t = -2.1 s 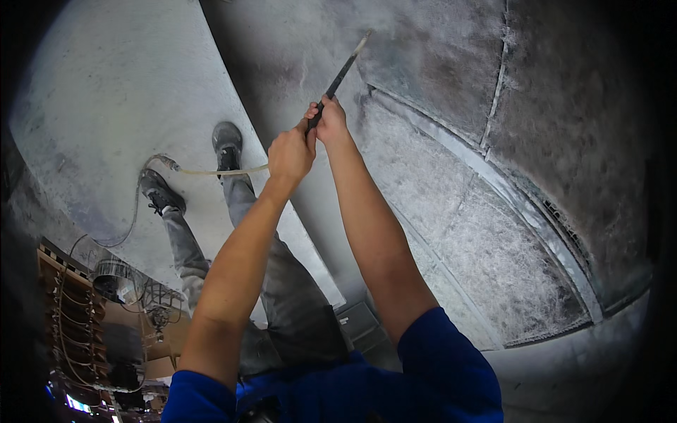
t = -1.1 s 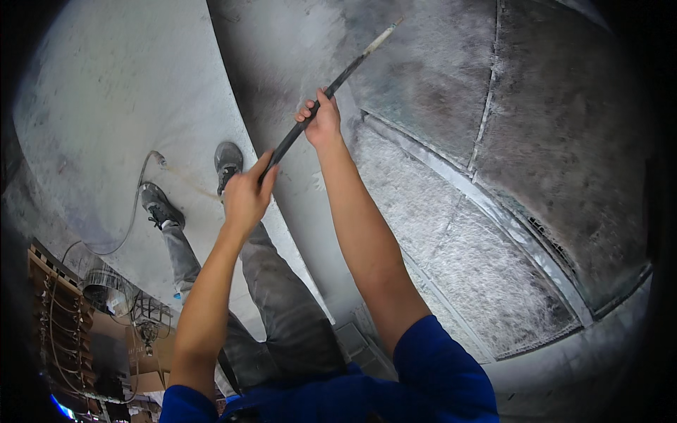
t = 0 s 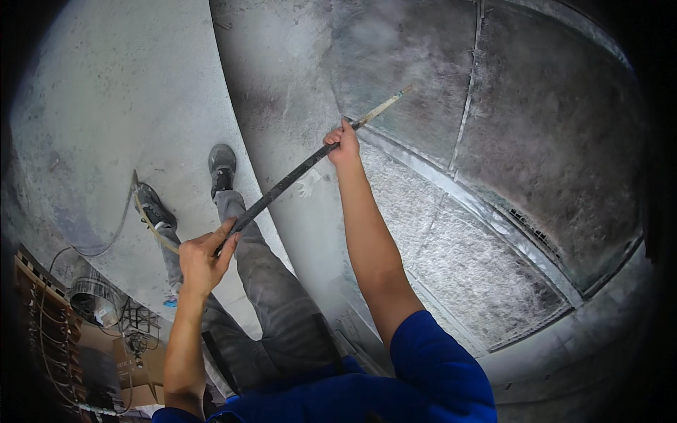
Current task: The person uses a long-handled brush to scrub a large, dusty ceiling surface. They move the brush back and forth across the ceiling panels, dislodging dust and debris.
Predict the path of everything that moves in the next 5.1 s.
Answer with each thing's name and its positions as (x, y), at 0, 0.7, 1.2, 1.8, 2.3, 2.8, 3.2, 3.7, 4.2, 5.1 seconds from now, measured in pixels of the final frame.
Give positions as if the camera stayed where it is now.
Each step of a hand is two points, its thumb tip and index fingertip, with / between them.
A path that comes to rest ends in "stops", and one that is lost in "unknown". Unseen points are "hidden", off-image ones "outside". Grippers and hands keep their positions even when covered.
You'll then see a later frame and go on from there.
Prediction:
long black cleaning wand with pale tip and hose: (320, 154) (332, 155) (357, 193) (395, 342) (415, 363) (426, 379) (444, 404) (418, 374) (377, 329) (366, 315)
left hand: (236, 237)/(231, 218) (284, 229)/(277, 213) (270, 283)/(260, 267) (329, 409)/(320, 398) (335, 411)/(334, 402) (356, 415)/(355, 408) outside (358, 415)/(352, 409) (339, 385)/(334, 379) (322, 365)/(318, 357)
right hand: (344, 118)/(342, 129) (349, 116)/(349, 124) (363, 158)/(362, 170) (416, 289)/(408, 295) (436, 331)/(427, 334) (456, 349)/(447, 353) (485, 370)/(476, 374) (449, 331)/(442, 337) (388, 283)/(385, 289) (379, 280)/(378, 286)

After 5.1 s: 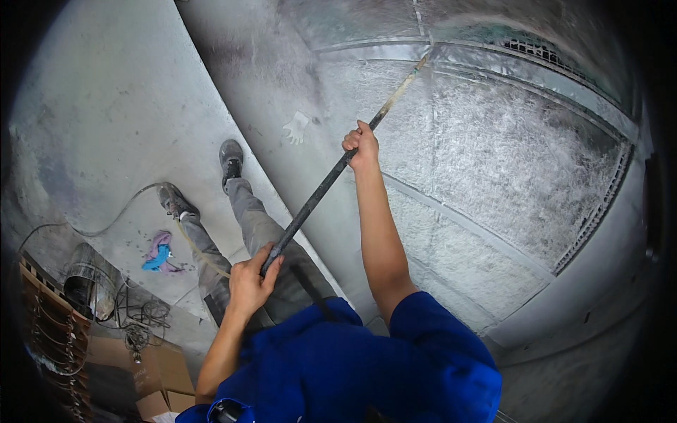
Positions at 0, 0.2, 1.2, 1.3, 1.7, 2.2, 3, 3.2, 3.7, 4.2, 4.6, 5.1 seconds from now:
long black cleaning wand with pale tip and hose: (346, 159) (343, 163) (338, 149) (338, 146) (333, 145) (329, 146) (328, 135) (325, 134) (318, 124) (312, 123) (318, 137) (324, 148)
left hand: (281, 259)/(273, 245) (275, 258)/(268, 244) (285, 238)/(277, 228) (285, 237)/(276, 228) (284, 234)/(277, 222) (286, 224)/(278, 218) (307, 192)/(298, 191) (307, 184)/(299, 184) (309, 160)/(301, 164) (303, 147)/(296, 151) (309, 165)/(303, 168) (314, 175)/(308, 179)
right hand: (359, 120)/(360, 130) (359, 126)/(359, 136) (348, 115)/(351, 124) (347, 114)/(350, 122) (343, 112)/(346, 119) (336, 116)/(339, 122) (329, 113)/(331, 117) (325, 114)/(327, 119) (315, 109)/(316, 114) (306, 120)/(306, 124) (313, 141)/(313, 144) (320, 151)/(318, 155)

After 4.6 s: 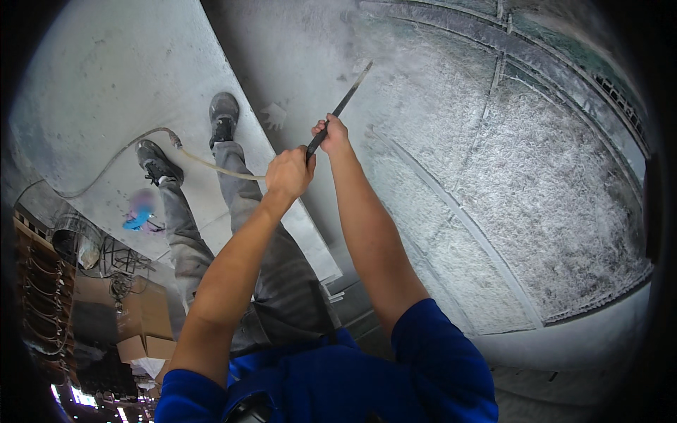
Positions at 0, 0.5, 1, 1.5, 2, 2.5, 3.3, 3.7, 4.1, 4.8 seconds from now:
long black cleaning wand with pale tip and hose: (334, 115) (340, 129) (333, 178) (343, 198) (356, 192) (357, 206) (343, 236) (348, 247) (355, 247) (362, 233)
left hand: (313, 158)/(304, 159) (318, 170)/(310, 171) (308, 216)/(301, 214) (316, 239)/(309, 237) (340, 226)/(334, 226) (334, 240)/(329, 235) (280, 287)/(270, 283) (297, 293)/(280, 291) (293, 294)/(276, 294) (295, 294)/(280, 298)
right hand: (328, 114)/(326, 119) (335, 127)/(332, 132) (332, 167)/(328, 172) (341, 186)/(337, 192) (353, 183)/(351, 187) (354, 193)/(352, 197) (361, 204)/(358, 211) (374, 211)/(371, 219) (383, 211)/(378, 220) (391, 187)/(388, 197)

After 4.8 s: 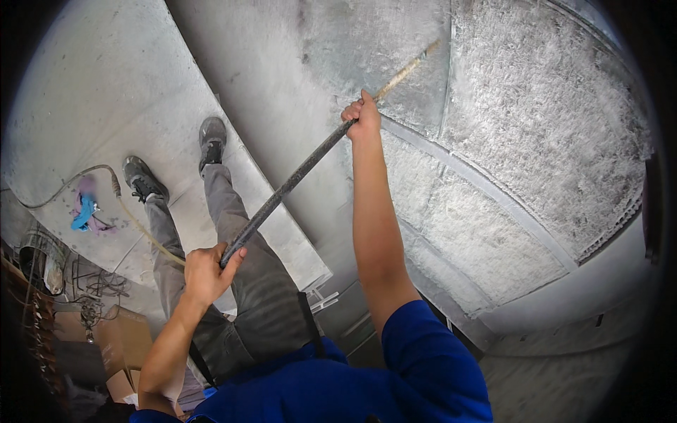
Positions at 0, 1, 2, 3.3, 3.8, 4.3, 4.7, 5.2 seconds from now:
long black cleaning wand with pale tip and hose: (334, 137) (315, 113) (323, 158) (292, 100) (280, 100) (304, 141) (404, 179) (483, 225)
left hand: (243, 252)/(223, 265) (227, 228)/(209, 245) (249, 241)/(229, 253) (263, 170)/(246, 191) (254, 159)/(236, 174) (217, 247)/(203, 250) (267, 362)/(261, 334) outside
right hand: (363, 90)/(362, 102) (349, 65)/(351, 74) (344, 122)/(344, 128) (302, 69)/(304, 71) (281, 86)/(279, 90) (316, 110)/(312, 118) (418, 106)/(405, 117) (476, 117)/(465, 124)

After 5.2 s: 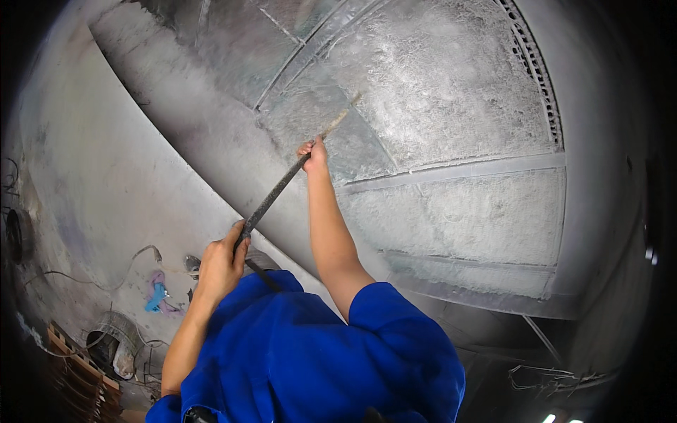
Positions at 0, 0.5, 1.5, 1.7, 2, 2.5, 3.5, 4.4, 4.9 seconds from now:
long black cleaning wand with pale tip and hose: (298, 165) (323, 183) (339, 196) (346, 201) (350, 208) (359, 212) (376, 218) (405, 223) (417, 227)
left hand: (246, 240)/(243, 222) (272, 258)/(268, 238) (290, 264)/(286, 246) (293, 267)/(290, 249) (294, 270)/(292, 252) (298, 276)/(297, 257) (297, 282)/(299, 262) (303, 286)/(310, 266) (306, 292)/(315, 271)
right hand: (322, 135)/(312, 142) (341, 157)/(333, 164) (353, 169)/(348, 177) (360, 174)/(355, 181) (366, 183)/(359, 189) (376, 186)/(369, 193) (398, 189)/(390, 195) (442, 190)/(431, 197) (465, 189)/(452, 194)

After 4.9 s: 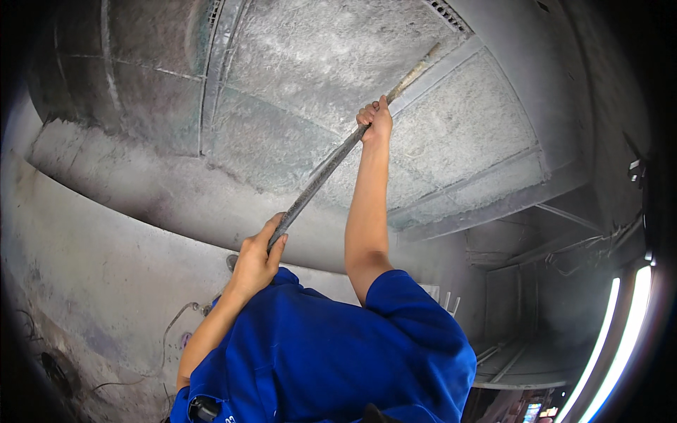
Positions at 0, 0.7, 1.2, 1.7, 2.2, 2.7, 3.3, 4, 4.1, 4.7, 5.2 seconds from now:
long black cleaning wand with pale tip and hose: (353, 139) (344, 136) (337, 120) (319, 114) (312, 111) (295, 103) (295, 112) (290, 123) (288, 126) (278, 133) (288, 121)
left hand: (284, 238)/(283, 215) (286, 241)/(283, 219) (284, 241)/(277, 222) (277, 246)/(268, 227) (282, 251)/(271, 232) (281, 251)/(269, 234) (277, 247)/(267, 234) (281, 241)/(272, 230) (281, 242)/(272, 232) (284, 238)/(276, 234) (280, 235)/(275, 235)
right hand: (385, 95)/(375, 105) (371, 89)/(363, 99) (355, 74)/(348, 85) (332, 67)/(327, 79) (318, 63)/(313, 75) (293, 53)/(291, 68) (296, 65)/(294, 77) (287, 81)/(287, 93) (284, 86)/(284, 97) (271, 100)/(271, 110) (281, 89)/(283, 99)

